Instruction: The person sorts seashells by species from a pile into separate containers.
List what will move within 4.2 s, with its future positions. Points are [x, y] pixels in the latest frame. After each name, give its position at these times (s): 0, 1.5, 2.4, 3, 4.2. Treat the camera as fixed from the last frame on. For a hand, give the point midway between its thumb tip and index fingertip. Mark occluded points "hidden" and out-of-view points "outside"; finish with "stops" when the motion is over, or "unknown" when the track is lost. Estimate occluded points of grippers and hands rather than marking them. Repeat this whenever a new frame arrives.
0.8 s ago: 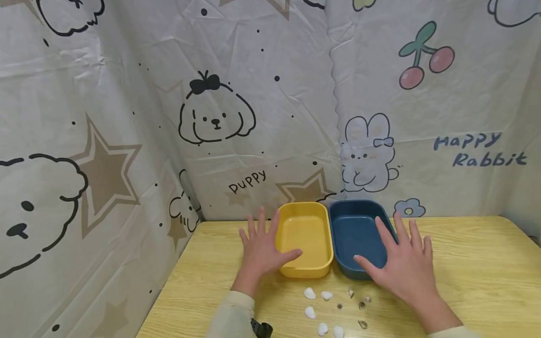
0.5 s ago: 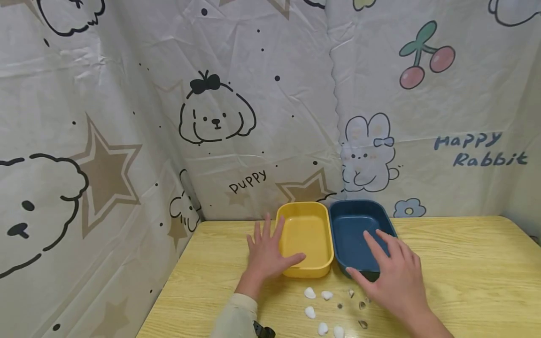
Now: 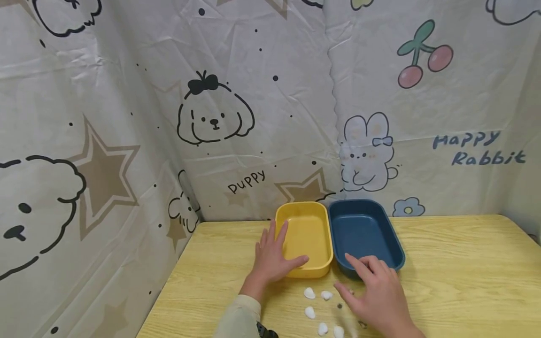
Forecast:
small white seashell: [326, 295] [326, 293] [325, 295] [324, 290] [322, 256]
right hand: [337, 268] [323, 293] [322, 295] [320, 290] [320, 257]

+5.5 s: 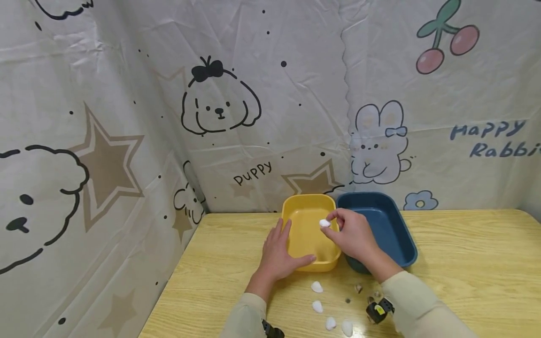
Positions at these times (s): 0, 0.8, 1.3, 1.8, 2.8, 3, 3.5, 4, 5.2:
right hand: [323, 223] [317, 218] [320, 216] [321, 217] [321, 215] [321, 215] [321, 214] [320, 218] [323, 263]

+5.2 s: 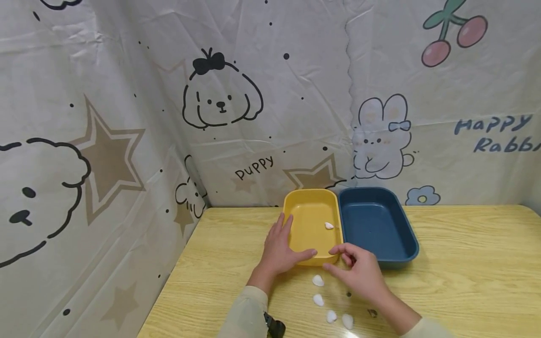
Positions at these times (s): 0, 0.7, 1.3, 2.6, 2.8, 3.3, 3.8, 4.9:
white seashell: [318, 280] [318, 280] [318, 280] [318, 286] [318, 287] [320, 287] [322, 288] [324, 266]
right hand: [325, 258] [323, 273] [318, 276] [317, 283] [317, 284] [318, 285] [319, 285] [322, 264]

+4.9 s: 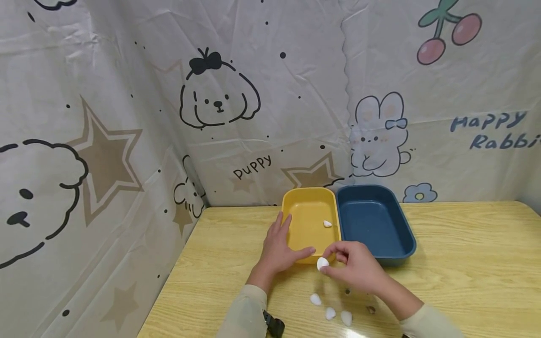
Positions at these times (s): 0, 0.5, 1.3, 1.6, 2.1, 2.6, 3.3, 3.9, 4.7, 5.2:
white seashell: [322, 264] [321, 245] [320, 220] [320, 210] [318, 203] [315, 201] [314, 205] [313, 228] stops
right hand: [320, 262] [320, 244] [318, 219] [318, 211] [317, 203] [314, 201] [313, 205] [313, 206] [314, 204] [320, 212]

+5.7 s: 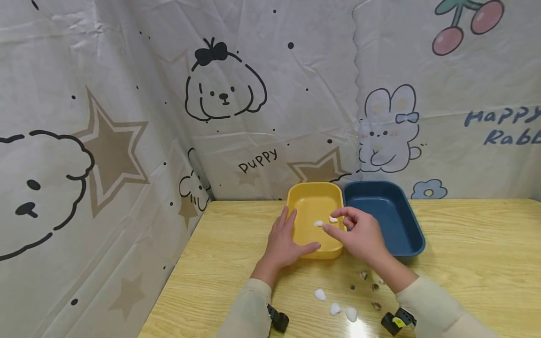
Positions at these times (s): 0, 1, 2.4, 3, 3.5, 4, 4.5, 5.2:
round white seashell: [351, 314] [351, 314] [351, 314] [351, 314] [352, 315] [353, 317] [354, 317] [355, 304]
right hand: [326, 222] [334, 263] [349, 304] [349, 311] [347, 312] [349, 315] [351, 315] [351, 300]

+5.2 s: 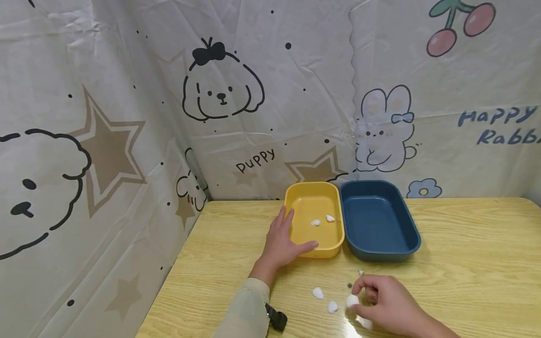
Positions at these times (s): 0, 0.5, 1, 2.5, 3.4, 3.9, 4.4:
round white seashell: [353, 301] [351, 289] [349, 276] [339, 227] [330, 203] [322, 196] [320, 195]
right hand: [349, 298] [347, 286] [346, 273] [337, 226] [329, 203] [320, 196] [319, 195]

